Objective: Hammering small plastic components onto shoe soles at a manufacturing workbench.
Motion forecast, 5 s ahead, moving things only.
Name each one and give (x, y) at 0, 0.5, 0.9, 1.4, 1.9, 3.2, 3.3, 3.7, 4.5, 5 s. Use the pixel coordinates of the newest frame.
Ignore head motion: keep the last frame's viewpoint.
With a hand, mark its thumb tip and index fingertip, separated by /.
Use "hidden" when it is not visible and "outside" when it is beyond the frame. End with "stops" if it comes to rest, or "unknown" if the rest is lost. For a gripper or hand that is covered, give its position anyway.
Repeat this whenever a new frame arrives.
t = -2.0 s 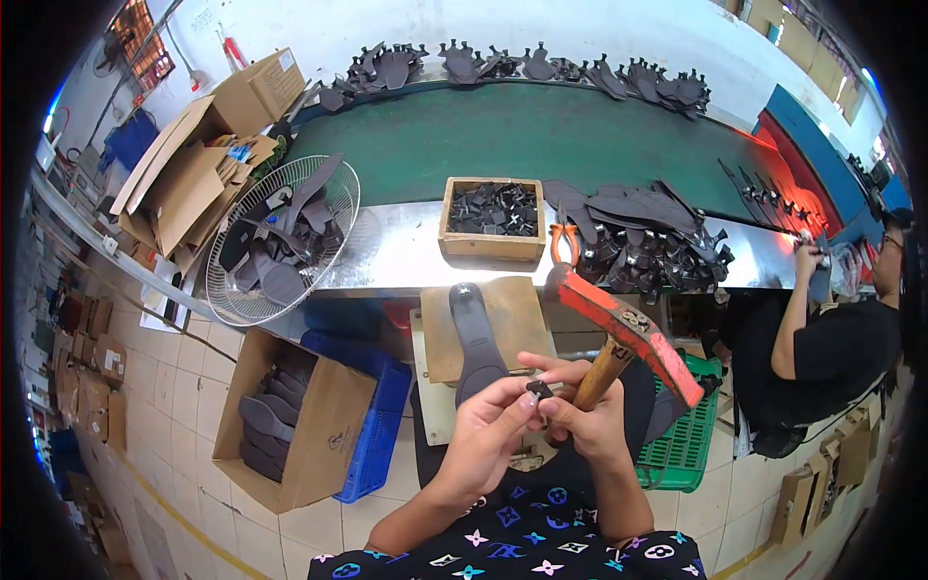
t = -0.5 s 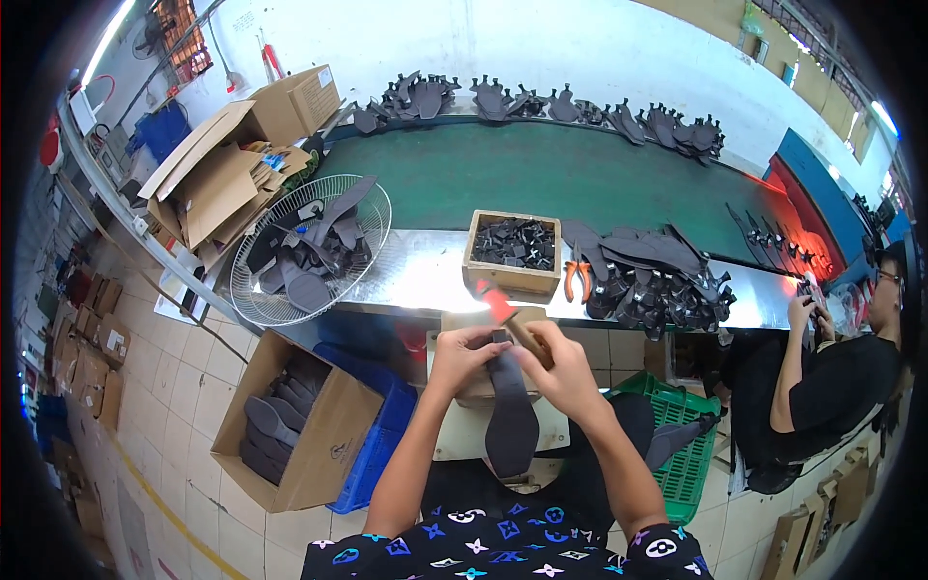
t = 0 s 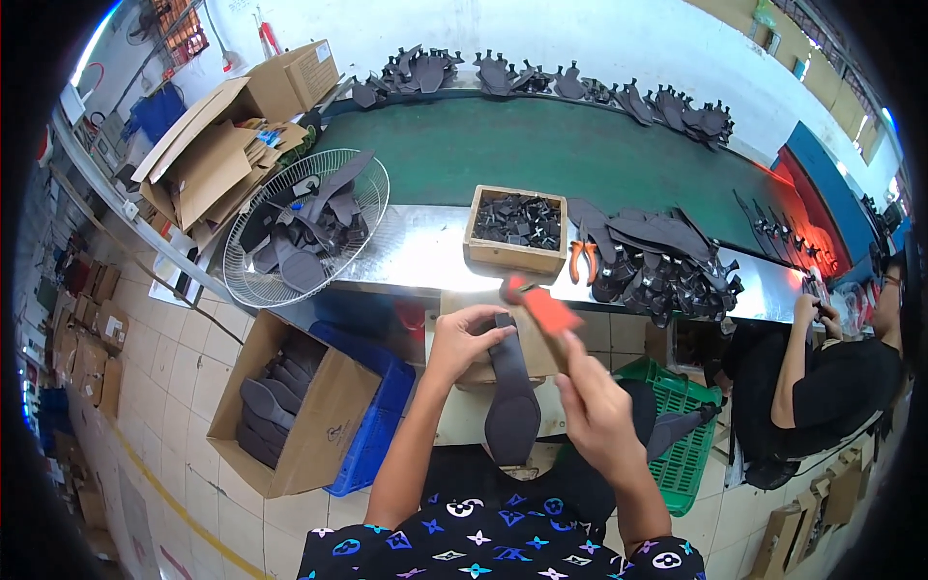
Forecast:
red-headed hammer with wooden handle: (555, 333) (606, 373) (544, 316) (529, 356) (529, 356) (529, 356) (529, 356) (529, 356) (699, 336) (633, 325)
dark high-heel shoe sole: (512, 394) (514, 389) (531, 452) (535, 525) (548, 542) (548, 548) (542, 548) (549, 511) (518, 381) (517, 381)
small black plastic heel tip: (503, 320) (506, 318) (529, 392) (560, 473) (574, 495) (568, 494) (565, 494) (550, 452) (507, 304) (510, 303)
left hand: (508, 333)/(498, 301) (513, 351)/(493, 292) (527, 410)/(533, 401) (557, 496)/(581, 510) (564, 521)/(586, 531) (561, 514)/(573, 529) (554, 518)/(564, 530) (557, 473)/(566, 486) (510, 334)/(496, 300) (515, 341)/(503, 298)
right hand: (564, 384)/(576, 333) (569, 393)/(576, 341) (567, 359)/(564, 319) (582, 472)/(539, 468) (582, 497)/(549, 492) (599, 481)/(543, 491) (599, 482)/(540, 494) (545, 386)/(572, 333) (635, 412)/(638, 374) (600, 389)/(599, 380)

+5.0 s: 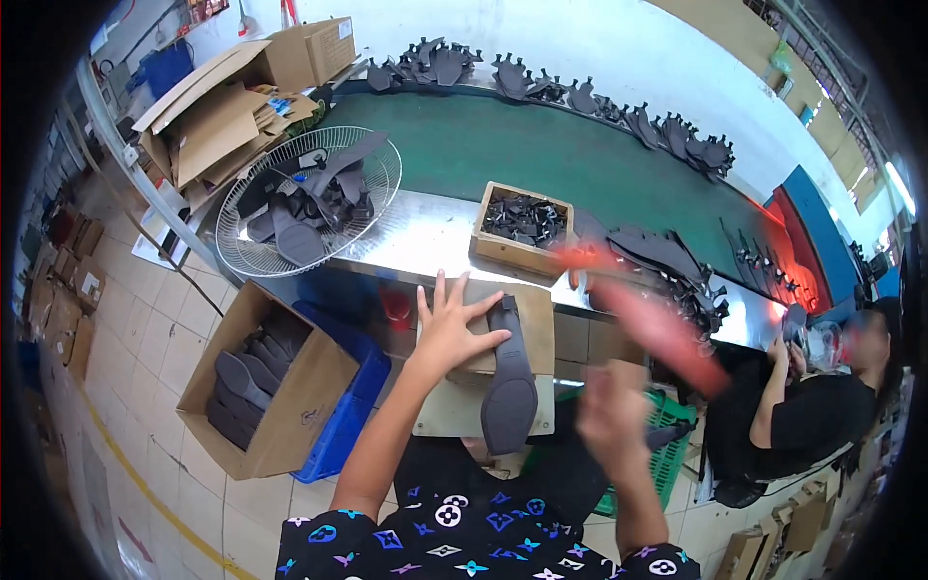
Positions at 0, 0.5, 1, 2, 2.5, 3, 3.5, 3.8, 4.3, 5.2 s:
red-headed hammer with wooden handle: (635, 331) (523, 325) (515, 353) (515, 353) (515, 353) (515, 353) (581, 406) (605, 446) (559, 367) (650, 425)
dark high-heel shoe sole: (509, 380) (539, 496) (551, 560) (670, 475) (660, 471) stops
dark high-heel shoe sole: hidden hidden hidden hidden hidden (732, 371) (549, 362) (559, 390) stops
small black plastic heel tip: (508, 303) (543, 425) (573, 490) hidden hidden hidden hidden hidden hidden hidden
tan square work pad: (496, 328) (496, 328) (496, 328) (496, 328) (496, 328) (496, 328) (496, 328) (496, 328) (495, 350) (499, 357)
left hand: (509, 340)/(501, 298) (542, 441)/(553, 425) (562, 524)/(577, 515) (647, 474)/(627, 368) (614, 417)/(596, 353) (493, 389)/(441, 335) (485, 319)/(467, 295) (453, 278)/(456, 269) (453, 315)/(456, 308) (529, 216)/(525, 208)
right hand: (597, 390)/(596, 382) (557, 365)/(565, 336) (606, 474)/(552, 488) (683, 467)/(673, 458) (707, 292)/(717, 291) (555, 486)/(541, 429) (576, 443)/(583, 436) (578, 433)/(573, 425) (544, 372)/(541, 357) (628, 416)/(622, 411)

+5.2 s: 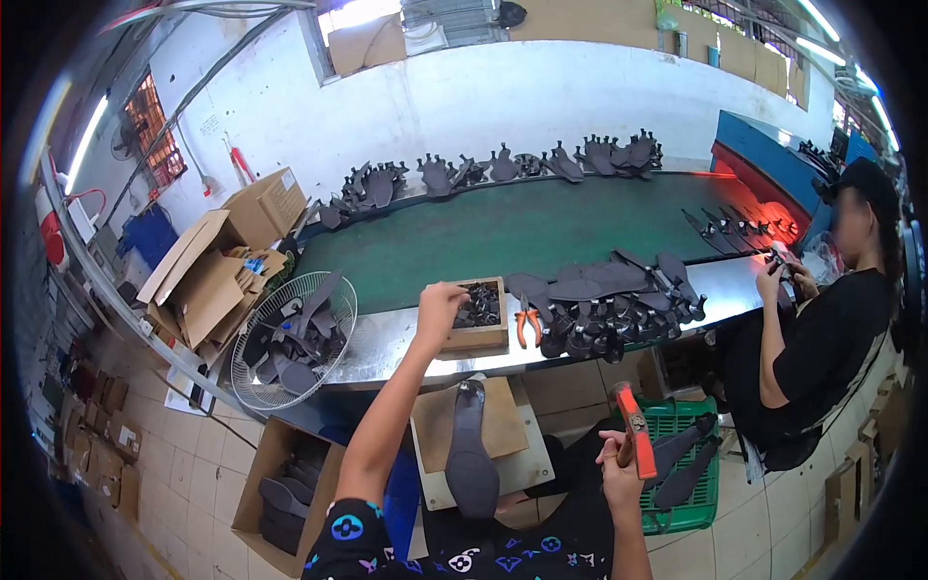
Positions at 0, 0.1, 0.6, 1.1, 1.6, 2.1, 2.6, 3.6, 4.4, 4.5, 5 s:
red-headed hammer with wooden handle: (631, 438) (632, 433) (570, 422) (499, 371) (479, 394) (503, 387) (482, 400) (493, 424) stops
dark high-heel shoe sole: (470, 452) (470, 452) (470, 452) (481, 460) (488, 456) (491, 457) (493, 462) (496, 533) (498, 562) (502, 560) (419, 473)
small black plastic heel tip: hidden (486, 311) (515, 437) (473, 398) (475, 401) (476, 403) (476, 408) (505, 480) (521, 516) (524, 514) hidden
left hand: (466, 299)/(462, 293) (477, 311)/(477, 308) (506, 445)/(512, 440) (479, 404)/(473, 391) (479, 412)/(470, 400) (478, 412)/(474, 398) (476, 419)/(472, 399) (501, 497)/(510, 502) (520, 533)/(539, 551) (521, 530)/(540, 549) (350, 413)/(362, 413)
right hand: (606, 437)/(600, 435) (604, 432)/(598, 428) (515, 441)/(512, 422) (485, 395)/(484, 384) (485, 408)/(481, 394) (499, 409)/(495, 388) (499, 432)/(495, 401) (510, 439)/(488, 414) (539, 491)/(499, 521) (540, 492)/(501, 520) (555, 400)/(547, 394)

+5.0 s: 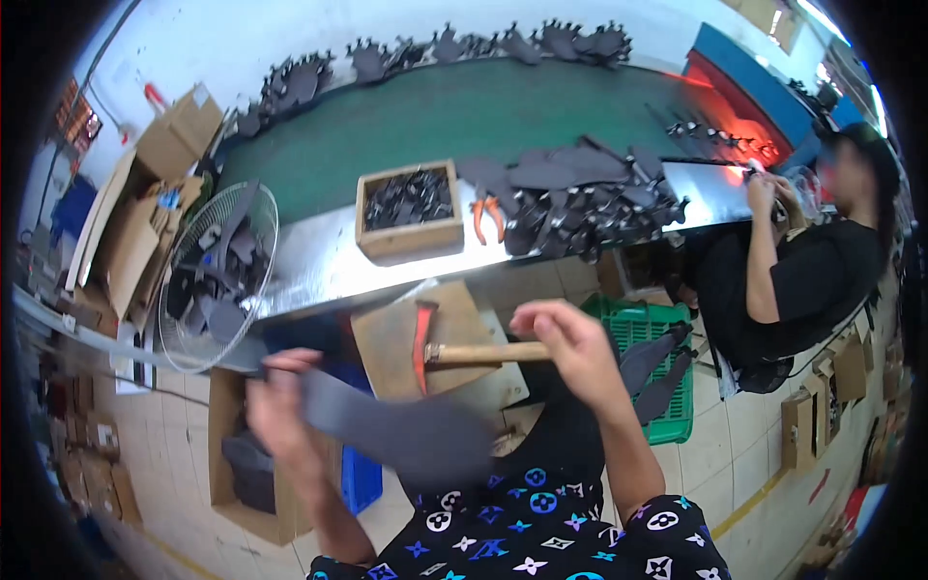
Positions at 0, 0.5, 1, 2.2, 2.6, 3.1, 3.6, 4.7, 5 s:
red-headed hammer with wooden handle: (467, 354) (467, 354) (467, 354) (617, 379) (629, 365) (522, 302) (436, 284) (556, 331) (551, 314)
dark high-heel shoe sole: (380, 423) (204, 280) stops
dark high-heel shoe sole: hidden (572, 156) (282, 430) (512, 447) (512, 447) (433, 380) (447, 397) (444, 393) (442, 390)
small black plastic heel tip: hidden hidden hidden hidden (524, 368) (465, 327) (422, 306) stops
left hand: (278, 375)/(295, 366) (276, 331)/(230, 309) (351, 362)/(321, 332) (430, 198)/(427, 191) (496, 383)/(514, 377) (409, 307)/(388, 292) (428, 317)/(418, 299) (433, 335)/(397, 287) (437, 342)/(391, 285)
right hand: (539, 320)/(525, 309) (580, 135)/(585, 153) (436, 401)/(425, 292) (591, 388)/(582, 380) (573, 394)/(550, 365) (472, 342)/(471, 330) (437, 307)/(434, 298) (489, 380)/(483, 339) (509, 372)/(500, 329)

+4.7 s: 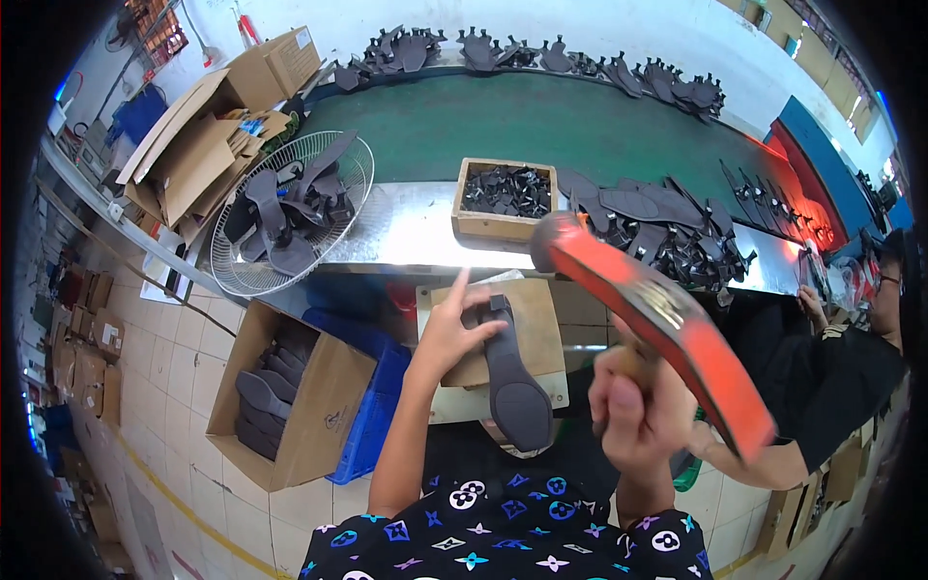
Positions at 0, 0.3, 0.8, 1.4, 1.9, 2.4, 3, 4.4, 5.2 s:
red-headed hammer with wooden handle: (642, 336) (644, 321) (529, 311) (516, 352) stops
dark high-heel shoe sole: (512, 377) (510, 375) (517, 460) (513, 542) (517, 563) (523, 551) (524, 555) (394, 326) (233, 249)
small black plastic heel tip: (497, 303) (492, 301) (533, 393) (580, 506) (589, 524) (587, 501) (586, 507) hidden hidden
left hand: (500, 325)/(476, 271) (501, 332)/(469, 268) (524, 410)/(533, 404) (556, 516)/(562, 543) (558, 539)/(569, 559) (562, 519)/(566, 545) (563, 524)/(570, 545) (320, 251)/(324, 241) (478, 280)/(432, 215)
right hand: (573, 369)/(577, 330) (595, 364)/(594, 324) (540, 339)/(540, 300) (584, 515)/(565, 491) (591, 532)/(578, 500) (586, 511)/(566, 491) (594, 527)/(569, 494) (571, 385)/(570, 361) (583, 154)/(587, 166)

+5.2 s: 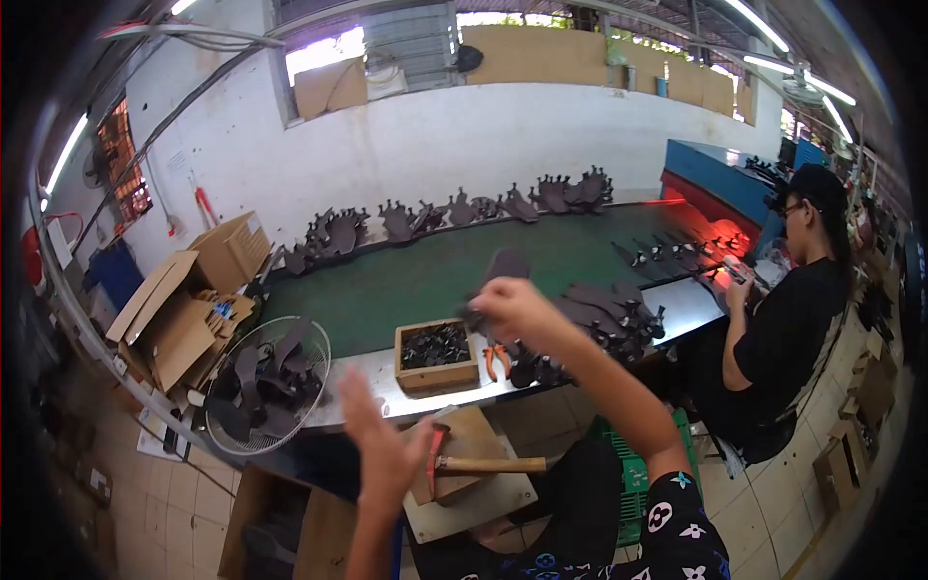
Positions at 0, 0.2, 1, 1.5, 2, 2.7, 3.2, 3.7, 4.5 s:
red-headed hammer with wooden handle: (471, 465) (505, 477) (626, 504) (612, 465) (565, 418) (571, 424) (546, 414) (473, 379) (442, 431)
dark high-heel shoe sole: (500, 278) (395, 445) (457, 442) (457, 442) (457, 442) (457, 442) (457, 442) (464, 467) (476, 492)
small black plastic heel tip: hidden hidden hidden (433, 324) (512, 450) (520, 478) (501, 470) (451, 405) hidden
left hand: (421, 413)/(376, 373) (400, 447)/(376, 416) (434, 364)/(431, 355) (434, 325)/(434, 329) (496, 452)/(499, 452) (520, 482)/(505, 464) (488, 480)/(490, 457) (456, 413)/(445, 398) (458, 440)/(452, 420)
right hand: (473, 302)/(481, 309) (460, 468)/(413, 428) (608, 523)/(610, 520) (585, 483)/(581, 476) (510, 461)/(503, 436) (526, 483)/(526, 468) (510, 475)/(508, 462) (470, 411)/(470, 403) (471, 433)/(464, 421)

